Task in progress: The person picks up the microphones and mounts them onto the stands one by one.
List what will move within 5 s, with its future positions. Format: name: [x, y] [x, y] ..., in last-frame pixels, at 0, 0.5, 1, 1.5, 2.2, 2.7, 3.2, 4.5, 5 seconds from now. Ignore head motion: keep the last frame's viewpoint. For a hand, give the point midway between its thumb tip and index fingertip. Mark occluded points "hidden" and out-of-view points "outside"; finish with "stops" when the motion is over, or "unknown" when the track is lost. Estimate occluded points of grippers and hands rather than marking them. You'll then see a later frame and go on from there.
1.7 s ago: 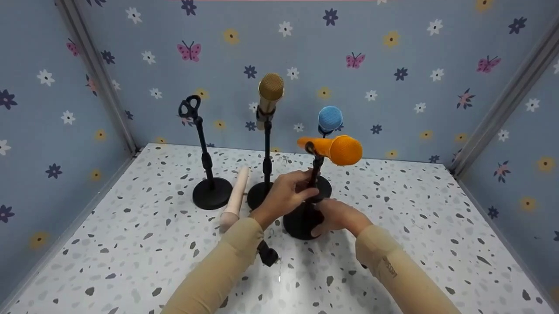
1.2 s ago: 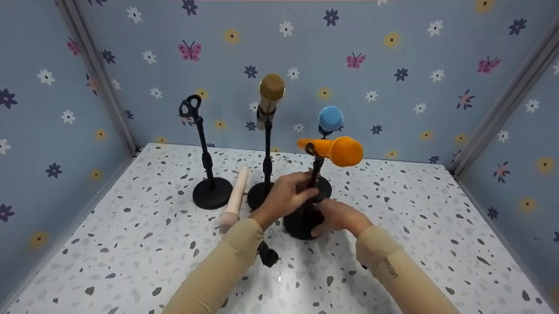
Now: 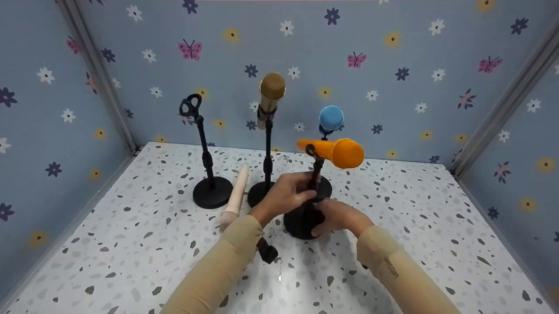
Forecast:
left hand: [313, 182] [313, 183] [312, 183] [312, 183] [314, 186] [314, 188] [310, 191] [287, 223] [287, 222]

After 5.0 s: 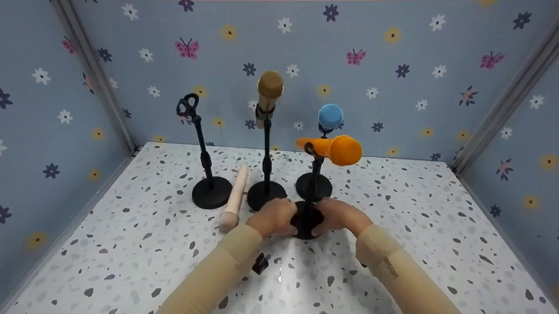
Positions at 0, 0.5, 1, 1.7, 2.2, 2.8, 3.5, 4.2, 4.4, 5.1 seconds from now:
orange microphone: [331, 148] [332, 148] [369, 146] [404, 130] [413, 126] stops
black microphone stand: [311, 194] [313, 193] [344, 190] [378, 176] [384, 172] stops
left hand: [287, 221] [288, 222] [315, 217] [349, 203] [356, 199] [354, 198] [344, 199] [283, 202] [267, 204] [206, 213]
right hand: [308, 223] [309, 222] [338, 223] [366, 205] [373, 198] [374, 199] [373, 201] [312, 208] [289, 212] [236, 198]

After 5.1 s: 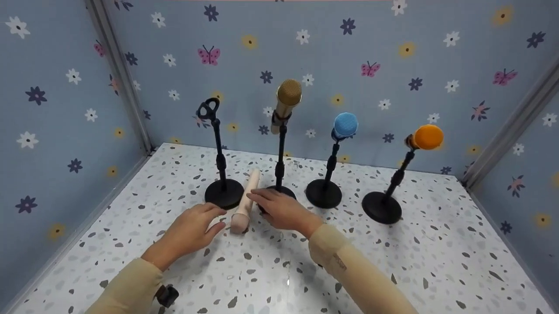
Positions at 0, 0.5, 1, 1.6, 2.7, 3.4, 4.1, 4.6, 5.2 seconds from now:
pale pink microphone: [245, 203] [245, 203] [247, 204] [251, 210] [275, 193] [319, 199] [340, 208] [344, 210] [346, 212]
left hand: [220, 213] [220, 218] [218, 220] [221, 222] [232, 218] [220, 189] [218, 174] [220, 173] [222, 179]
right hand: [249, 200] [241, 205] [237, 210] [239, 214] [249, 187] [298, 194] [317, 202] [322, 205] [324, 208]

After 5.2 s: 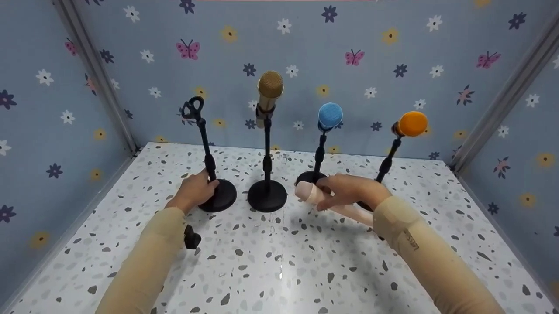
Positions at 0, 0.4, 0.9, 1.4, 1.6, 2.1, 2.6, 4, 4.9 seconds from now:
pale pink microphone: [333, 203] [334, 202] [333, 192] [330, 178] [331, 171] [349, 146] [374, 115] [337, 107] [327, 111]
black microphone stand: [211, 164] [218, 175] [238, 191] [270, 201] [284, 199] [302, 191] stops
left hand: [210, 176] [218, 188] [237, 205] [267, 213] [279, 213] [297, 204] [303, 178] [313, 153] [311, 157]
right hand: [313, 200] [313, 199] [314, 186] [313, 173] [317, 162] [339, 138] [366, 106] [318, 103] [306, 112]

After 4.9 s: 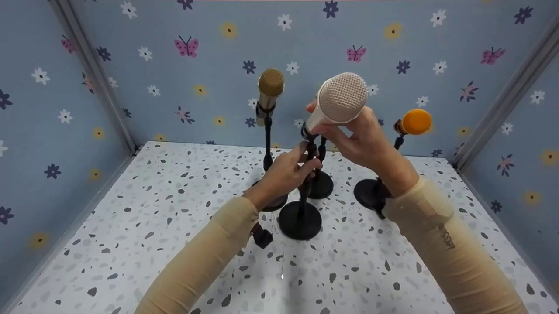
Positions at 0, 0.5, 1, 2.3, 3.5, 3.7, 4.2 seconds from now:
left hand: [313, 156] [308, 164] stops

